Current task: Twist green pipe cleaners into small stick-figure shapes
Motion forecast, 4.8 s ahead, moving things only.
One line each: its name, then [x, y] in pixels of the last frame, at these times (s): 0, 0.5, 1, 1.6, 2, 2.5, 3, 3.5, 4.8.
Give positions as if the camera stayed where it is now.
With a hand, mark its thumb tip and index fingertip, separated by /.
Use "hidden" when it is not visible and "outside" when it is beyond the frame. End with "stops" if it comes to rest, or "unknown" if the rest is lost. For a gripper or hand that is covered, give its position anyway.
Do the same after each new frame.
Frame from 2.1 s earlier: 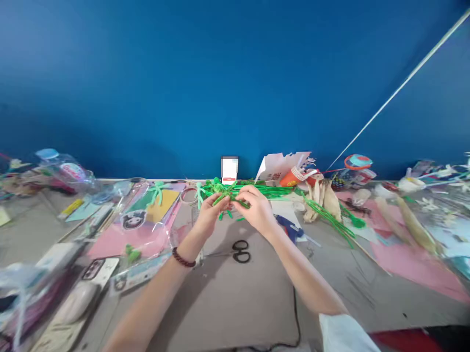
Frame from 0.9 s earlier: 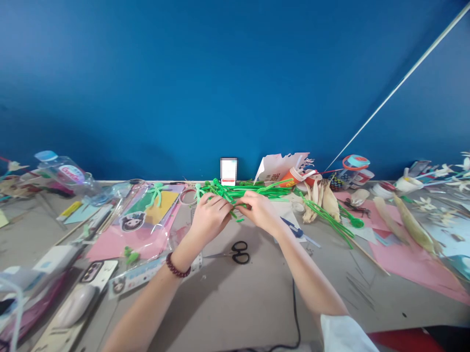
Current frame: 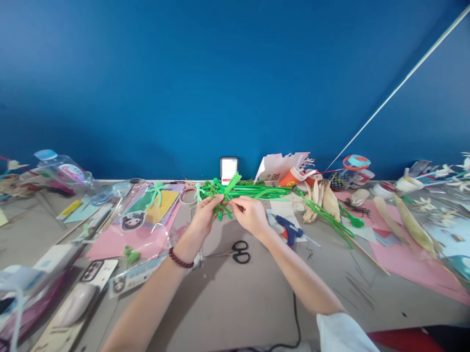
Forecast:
green pipe cleaner stick figure: [227, 193] [230, 195] [231, 198] [236, 194] [231, 196] [234, 204] [237, 194] stops
left hand: [224, 196]/[223, 201] [229, 199]/[228, 197] [230, 202]/[227, 204] [231, 202]/[226, 195] [232, 203]/[231, 207] [234, 211]/[233, 214] [228, 199]/[232, 200] [229, 202]/[228, 206] [230, 203]/[229, 206]
right hand: [231, 203]/[228, 208] [234, 202]/[231, 198] [231, 203]/[228, 200] [237, 195]/[239, 197] [231, 200]/[235, 202] [234, 208]/[233, 208] [238, 194]/[239, 195] [236, 200]/[233, 202] [234, 200]/[231, 200]

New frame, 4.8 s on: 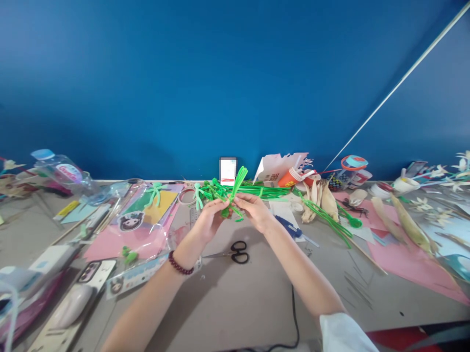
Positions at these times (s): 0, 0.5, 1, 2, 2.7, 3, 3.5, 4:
left hand: [230, 202]/[228, 205] [234, 202]/[227, 193] [232, 201]/[232, 207] [231, 206]/[231, 208] [231, 204]/[231, 198] [228, 199]/[226, 203] [228, 198]/[228, 199] [230, 200]/[230, 204]

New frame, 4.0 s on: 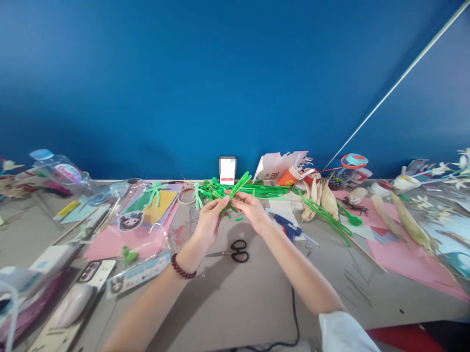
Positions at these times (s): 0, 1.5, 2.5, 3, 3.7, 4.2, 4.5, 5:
left hand: [229, 199]/[229, 203] [217, 190]/[227, 195] [228, 199]/[227, 202] stops
right hand: [230, 201]/[224, 193] [232, 202]/[231, 200] [233, 199]/[233, 199] [236, 201]/[235, 206] [234, 199]/[232, 201] [236, 198]/[235, 202] [236, 193]/[235, 195] [233, 199]/[226, 195]

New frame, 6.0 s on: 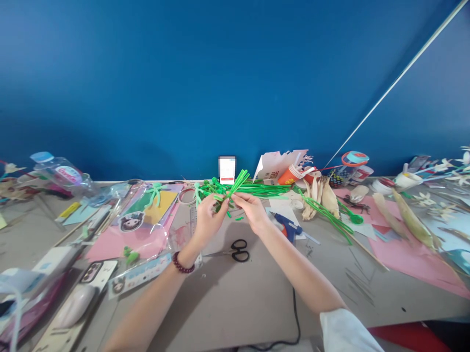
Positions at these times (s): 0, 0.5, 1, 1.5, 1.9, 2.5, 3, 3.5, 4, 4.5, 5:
green pipe cleaner stick figure: [231, 193] [232, 193] [231, 194] [232, 192] [227, 197] [228, 204] [228, 201] [229, 200] [231, 197] [231, 202] [236, 194]
left hand: [227, 201]/[228, 201] [224, 197]/[225, 200] [227, 199]/[222, 203] [217, 195]/[222, 196] [213, 189]/[222, 195] [222, 197]/[226, 202] [231, 204]/[227, 201] [228, 204]/[225, 204] [230, 203]/[229, 199] [232, 207]/[232, 210] [223, 193]/[232, 199]
right hand: [231, 197]/[229, 199] [234, 195]/[229, 193] [232, 197]/[231, 203] [234, 195]/[231, 197] [231, 197]/[232, 197] [230, 204]/[230, 206] [230, 202]/[230, 203] [230, 201]/[230, 200] [232, 198]/[233, 203] [232, 201]/[234, 208] [234, 193]/[236, 197]

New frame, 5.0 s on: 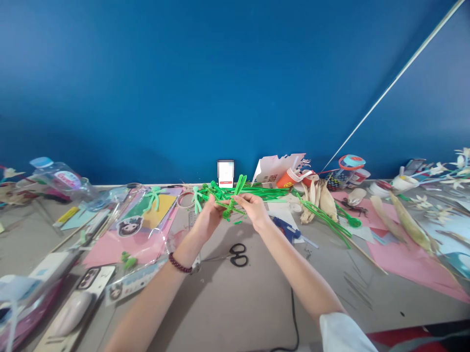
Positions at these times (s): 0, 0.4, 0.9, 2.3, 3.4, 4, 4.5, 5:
green pipe cleaner stick figure: [234, 198] [232, 205] [236, 195] [226, 202] [225, 233] [235, 243] stops
left hand: [221, 198]/[230, 204] [230, 210]/[230, 207] [232, 216]/[232, 197] [229, 206]/[228, 206] [225, 232]/[223, 231] [233, 237]/[238, 240] [237, 240]/[233, 241] [235, 241]/[234, 244]
right hand: [233, 197]/[234, 201] [232, 205]/[232, 211] [237, 194]/[236, 198] [231, 203]/[225, 205] [237, 235]/[233, 231] [239, 235]/[238, 236] stops

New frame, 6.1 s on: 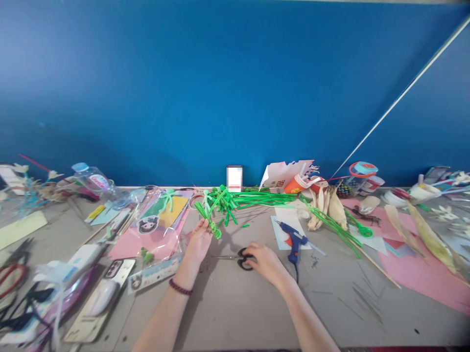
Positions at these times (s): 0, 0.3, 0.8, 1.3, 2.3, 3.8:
green pipe cleaner stick figure: [208, 220] [202, 219] [219, 229] [225, 232] [232, 236] [235, 241]
black-handled scissors: [239, 258] [248, 244] [244, 241] [243, 243] [246, 246] [245, 250]
left hand: [209, 222]/[205, 222] [203, 220]/[202, 220] [219, 231]/[220, 230] [224, 235]/[225, 233] [233, 236]/[229, 239] [236, 239]/[232, 243]
right hand: [249, 261]/[241, 256] [257, 251]/[253, 245] [245, 253]/[249, 242] [245, 254]/[247, 243] [247, 253]/[253, 256] [244, 254]/[252, 263]

